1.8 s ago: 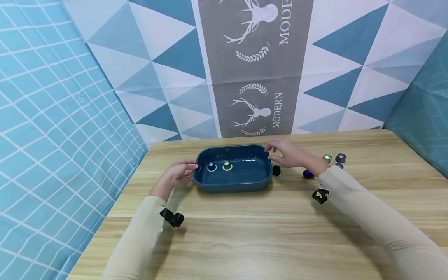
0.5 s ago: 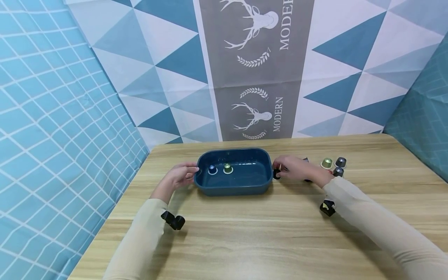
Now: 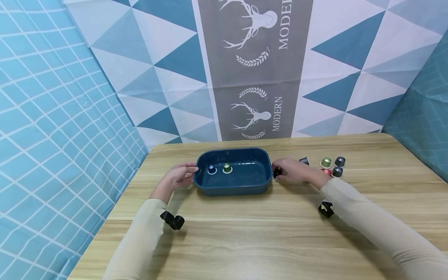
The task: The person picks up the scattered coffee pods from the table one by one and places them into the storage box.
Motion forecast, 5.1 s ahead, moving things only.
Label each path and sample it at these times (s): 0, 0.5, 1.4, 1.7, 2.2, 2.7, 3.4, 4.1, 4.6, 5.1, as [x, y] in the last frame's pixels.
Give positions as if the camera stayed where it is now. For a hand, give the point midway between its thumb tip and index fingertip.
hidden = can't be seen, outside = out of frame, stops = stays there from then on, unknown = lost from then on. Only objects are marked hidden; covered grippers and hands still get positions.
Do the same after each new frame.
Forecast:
black coffee pod: [277, 172] [281, 171] [282, 168] [282, 166] [280, 164] [278, 161] [273, 158] [264, 155] [256, 154] [249, 152]
right hand: [271, 177] [275, 174] [276, 171] [275, 170] [273, 167] [270, 163] [266, 161] [257, 158] [248, 157] [241, 156]

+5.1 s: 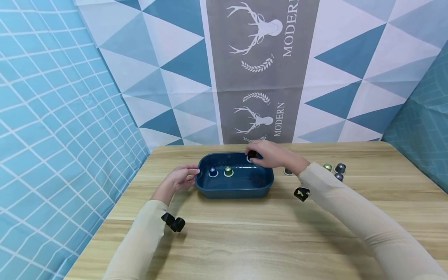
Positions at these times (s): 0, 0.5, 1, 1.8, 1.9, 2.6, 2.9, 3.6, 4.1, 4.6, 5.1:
black coffee pod: [252, 156] [249, 154] [244, 152] [237, 152] [236, 153] [236, 160] [237, 164] [239, 170] stops
right hand: [244, 159] [241, 157] [236, 155] [229, 155] [229, 156] [230, 162] [231, 164] [229, 169] [236, 166] [254, 162] [269, 162]

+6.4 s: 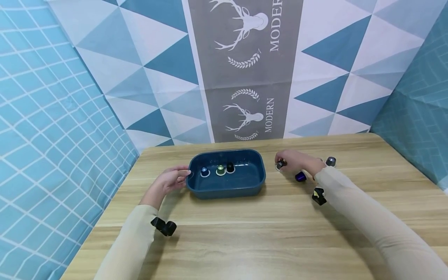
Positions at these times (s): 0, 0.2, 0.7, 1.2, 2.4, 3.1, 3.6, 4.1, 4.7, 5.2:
dark gray coffee pod: [280, 165] [280, 164] [280, 164] [278, 162] [274, 161] [268, 159] [259, 157] [252, 157] [245, 157] [236, 158]
right hand: [276, 167] [275, 168] [276, 168] [273, 165] [270, 165] [264, 164] [253, 161] [248, 162] [241, 162] [233, 163]

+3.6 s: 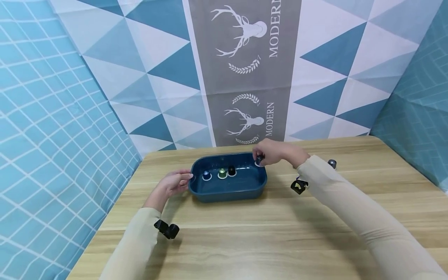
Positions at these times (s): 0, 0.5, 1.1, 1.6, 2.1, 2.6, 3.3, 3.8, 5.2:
dark gray coffee pod: [260, 159] [253, 160] [246, 160] [237, 160] [231, 160] [221, 162] [212, 170] [213, 174] [215, 176]
right hand: [254, 164] [249, 165] [242, 164] [234, 166] [228, 166] [216, 167] [208, 174] [208, 176] [216, 174]

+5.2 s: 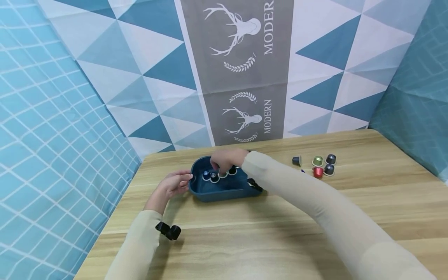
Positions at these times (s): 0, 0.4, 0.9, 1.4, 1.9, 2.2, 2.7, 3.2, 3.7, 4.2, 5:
shiny indigo coffee pod: [300, 177] [300, 177] [300, 177] [300, 177] [300, 177] [300, 177] [300, 177] [300, 177] [298, 175] [295, 174] [287, 169]
right hand: [214, 174] [226, 178] [235, 175] [246, 172] [260, 168] [270, 168] [286, 170] [293, 175] [294, 180] [291, 179] [282, 173]

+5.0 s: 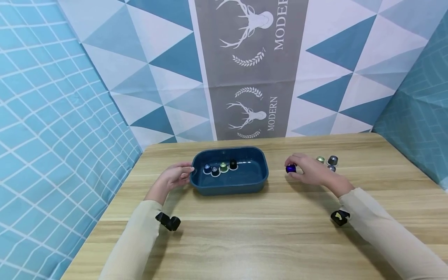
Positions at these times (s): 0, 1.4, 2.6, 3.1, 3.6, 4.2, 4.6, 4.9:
shiny indigo coffee pod: [290, 168] [274, 159] [248, 157] [243, 158] [241, 157] [238, 155] stops
right hand: [285, 171] [267, 162] [241, 159] [237, 162] stops

